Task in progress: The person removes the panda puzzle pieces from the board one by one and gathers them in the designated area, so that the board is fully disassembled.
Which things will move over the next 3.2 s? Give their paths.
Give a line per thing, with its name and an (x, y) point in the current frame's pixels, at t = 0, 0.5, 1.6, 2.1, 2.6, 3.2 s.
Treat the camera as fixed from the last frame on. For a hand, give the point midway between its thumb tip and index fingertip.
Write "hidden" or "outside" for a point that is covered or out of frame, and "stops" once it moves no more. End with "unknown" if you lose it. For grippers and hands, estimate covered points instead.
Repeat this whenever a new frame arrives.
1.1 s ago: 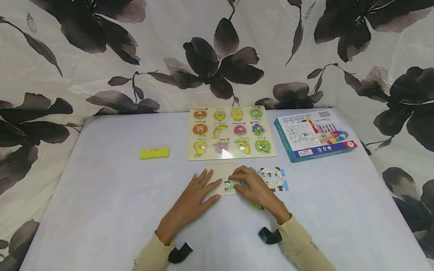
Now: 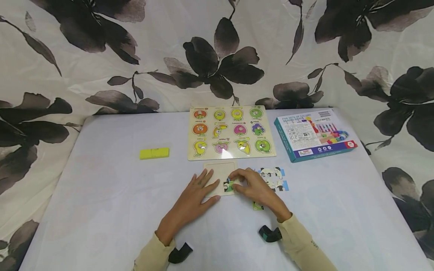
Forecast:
green and black panda jigsaw piece: (230, 185) (228, 185) (273, 187) (286, 198) (286, 201) hidden
right hand: (224, 181) (222, 183) (270, 183) (281, 192) (281, 194) unknown

